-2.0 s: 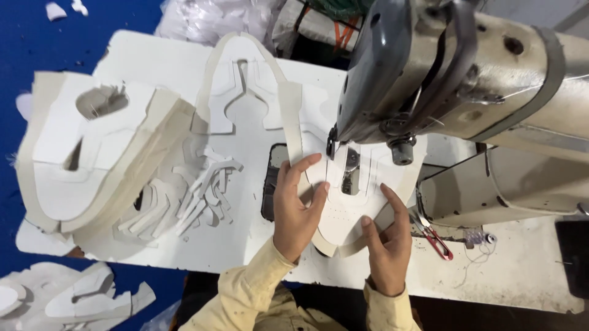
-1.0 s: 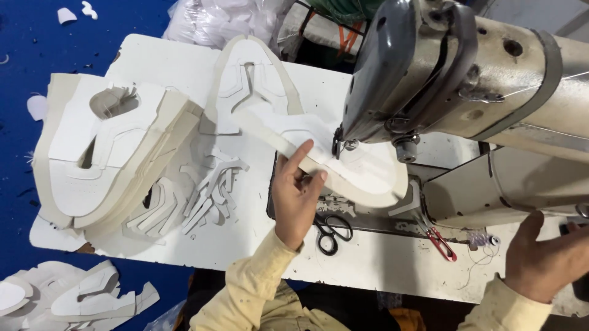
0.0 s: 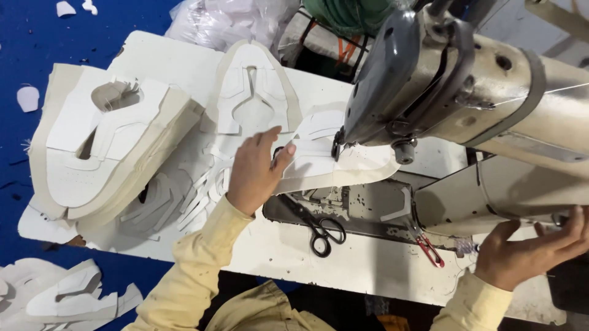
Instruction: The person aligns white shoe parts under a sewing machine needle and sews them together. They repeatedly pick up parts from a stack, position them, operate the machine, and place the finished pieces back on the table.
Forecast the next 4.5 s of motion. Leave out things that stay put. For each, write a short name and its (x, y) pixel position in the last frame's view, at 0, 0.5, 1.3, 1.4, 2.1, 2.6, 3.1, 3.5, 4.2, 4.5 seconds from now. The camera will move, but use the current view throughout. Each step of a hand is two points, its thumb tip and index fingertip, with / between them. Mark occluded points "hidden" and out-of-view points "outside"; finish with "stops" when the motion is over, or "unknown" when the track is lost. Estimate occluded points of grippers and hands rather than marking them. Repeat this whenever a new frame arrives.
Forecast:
white and beige shoe upper: (315, 152) (327, 178) (333, 168) (333, 164) (337, 162) (356, 153) (351, 149) stops
white and beige shoe upper: (99, 133) (99, 133) (99, 133) (99, 133) (99, 133) (99, 133) (130, 128) (100, 82) (338, 220) (333, 224)
left hand: (291, 147)/(281, 131) (325, 209)/(322, 191) (334, 177)/(334, 158) (336, 171)/(333, 152) (331, 180)/(322, 154) (332, 136)/(340, 121) (131, 115)/(67, 107) (110, 127)/(61, 119) (313, 245)/(314, 229) (244, 183)/(236, 173)
right hand: (517, 225)/(568, 211) (389, 219)/(386, 203) (359, 191)/(354, 190) (360, 187)/(353, 185) (348, 178)/(378, 168) (351, 161)/(369, 143) (375, 186)/(401, 158) (338, 239)/(332, 229) (358, 257)/(378, 236) (325, 255)/(334, 237)

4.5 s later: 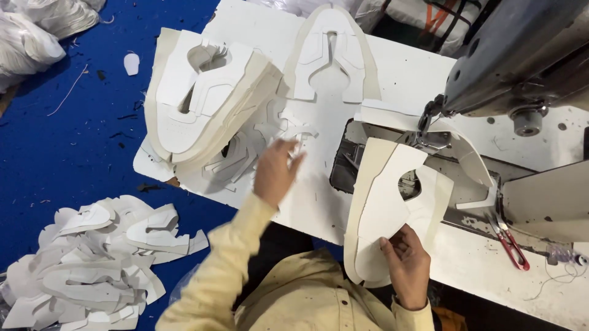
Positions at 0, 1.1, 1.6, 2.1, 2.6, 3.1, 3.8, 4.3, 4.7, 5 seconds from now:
white and beige shoe upper: (394, 210) (384, 205) (389, 205) (388, 204) (384, 210) (379, 214) (383, 214) (404, 210) (391, 194) (390, 175)
white angled trim strip: hidden (328, 211) (385, 207) (387, 205) (382, 212) (381, 216) (382, 217) (398, 216) (403, 190) (407, 167)
left hand: (305, 156)/(299, 145) (331, 220)/(332, 216) (382, 225)/(378, 216) (380, 221)/(376, 214) (343, 208)/(333, 198) (361, 209)/(363, 204) (361, 207)/(365, 205) (398, 202)/(390, 191) (410, 173)/(409, 149) (417, 152)/(425, 131)
right hand: (382, 241)/(394, 223) (387, 233)/(389, 215) (387, 234)/(390, 213) (374, 243)/(390, 211) (370, 250)/(384, 220) (367, 254)/(382, 224) (368, 253)/(383, 228) (394, 231)/(389, 223) (395, 202)/(384, 200) (407, 176)/(393, 177)

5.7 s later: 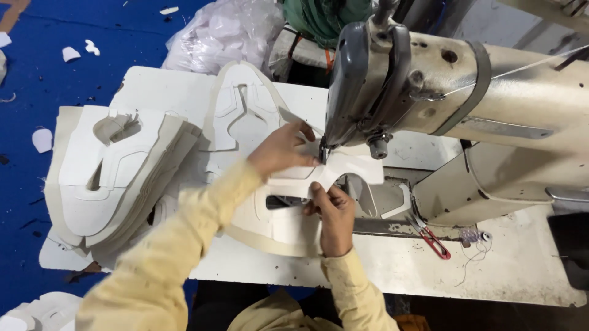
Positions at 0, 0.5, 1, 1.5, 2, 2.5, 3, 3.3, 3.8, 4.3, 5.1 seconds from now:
white and beige shoe upper: (296, 122) (296, 122) (296, 122) (282, 142) (276, 151) (218, 131) (221, 149) (216, 109) (219, 96) stops
white and beige shoe upper: (299, 193) (302, 193) (306, 191) (346, 182) (330, 185) (330, 185) (330, 185) (330, 185) (336, 190) (336, 190) (335, 179)
white angled trim strip: (311, 182) (316, 176) (315, 169) (324, 169) (323, 172) (323, 172) (323, 172) (323, 172) (319, 173) (318, 177) (320, 169)
black scissors: hidden (324, 249) (324, 249) (324, 249) (309, 249) (294, 250) (274, 241) (296, 236) hidden hidden hidden
left hand: (314, 169)/(313, 143) (317, 175)/(308, 159) (314, 158)/(308, 143) (319, 186)/(302, 166) (279, 135)/(286, 138) (250, 158)/(243, 158) (244, 159)/(237, 151) (259, 143)/(229, 114) (302, 167)/(301, 157) (314, 184)/(303, 165) (315, 179)/(302, 157)
right hand: (317, 184)/(310, 190) (328, 178)/(320, 184) (345, 198)/(329, 199) (411, 224)/(424, 198) (323, 245)/(319, 237) (296, 258)/(301, 252) (272, 246)/(287, 228) (293, 251)/(307, 226) (386, 235)/(387, 206) (363, 221)/(376, 196) (349, 225)/(364, 196)

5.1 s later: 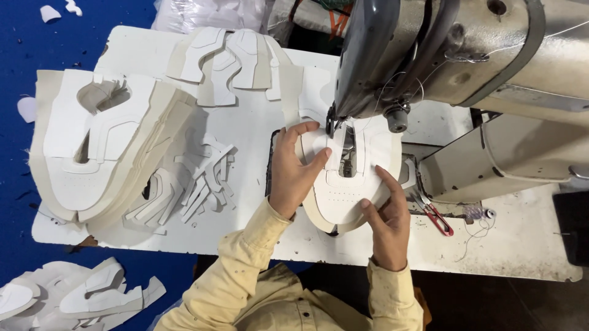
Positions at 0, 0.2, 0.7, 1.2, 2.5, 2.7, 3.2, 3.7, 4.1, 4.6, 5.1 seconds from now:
white and beige shoe upper: (348, 152) (347, 149) (346, 153) (348, 148) (302, 143) (300, 144) (304, 140) (330, 174) (329, 166) (330, 152) (334, 141)
white angled trim strip: (333, 140) (334, 137) (331, 139) (333, 135) (288, 134) (288, 134) (287, 133) (321, 176) (323, 171) (326, 153) (326, 144)
left hand: (327, 151)/(314, 127) (327, 153)/(315, 128) (327, 148)/(314, 126) (328, 143)/(316, 118) (318, 181)/(289, 141) (313, 193)/(291, 148) (277, 132)/(267, 120) (325, 192)/(318, 167) (327, 179)/(322, 154) (329, 153)/(327, 132) (329, 168)/(312, 138)
right hand: (361, 201)/(377, 170) (363, 197)/(378, 167) (363, 202)/(379, 168) (368, 192)/(385, 155) (542, 184)/(581, 169) (535, 194)/(579, 170) (506, 198)/(549, 174) (374, 195)/(365, 186) (356, 188)/(351, 181) (358, 163)/(352, 164) (342, 163)/(333, 160)

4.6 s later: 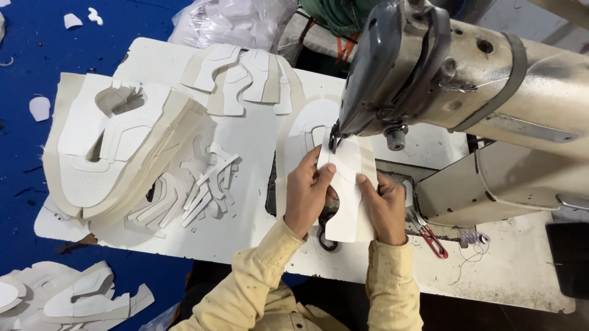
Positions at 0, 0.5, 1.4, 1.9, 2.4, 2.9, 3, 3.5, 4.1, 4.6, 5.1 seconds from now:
white and beige shoe upper: (333, 165) (338, 155) (347, 147) (335, 129) (353, 148) stops
white and beige shoe upper: (107, 136) (107, 136) (107, 136) (107, 136) (65, 122) (78, 125) (114, 143) (286, 230) (321, 216) stops
white angled trim strip: (329, 165) (330, 156) (334, 144) hidden hidden hidden hidden hidden hidden hidden (294, 236)
left hand: (333, 165)/(331, 146) (333, 179)/(318, 150) (324, 140)/(327, 126) (266, 135)/(250, 112) (91, 147)/(17, 147) (92, 159)/(36, 155) unknown
right hand: (359, 177)/(353, 178) (344, 176)/(336, 173) (343, 155)/(361, 137) (376, 152)/(380, 130) (349, 213)/(363, 188) (315, 245)/(307, 241) (318, 244)/(310, 240) (335, 247)/(334, 235) (321, 248)/(327, 233) (318, 247)/(321, 231) (318, 244)/(318, 228)

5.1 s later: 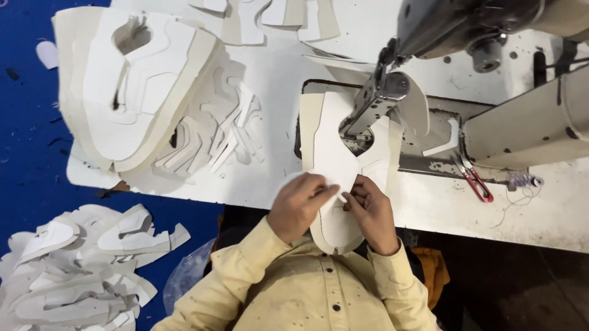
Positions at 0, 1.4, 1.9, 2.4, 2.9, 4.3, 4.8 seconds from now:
white angled trim strip: (322, 188) (338, 167) (342, 171) (342, 177) (344, 177) (348, 181) (354, 157)
left hand: (325, 198)/(337, 186) (336, 189)/(334, 180) (338, 194)/(335, 184) (331, 176)/(323, 156) (324, 174)/(326, 172) (337, 167)/(333, 163) (363, 139)/(358, 111)
right hand: (347, 196)/(346, 180) (345, 191)/(347, 172) (337, 205)/(347, 175) (335, 219)/(344, 191) (337, 216)/(348, 187) (351, 216)/(357, 194) (354, 171)/(347, 169)

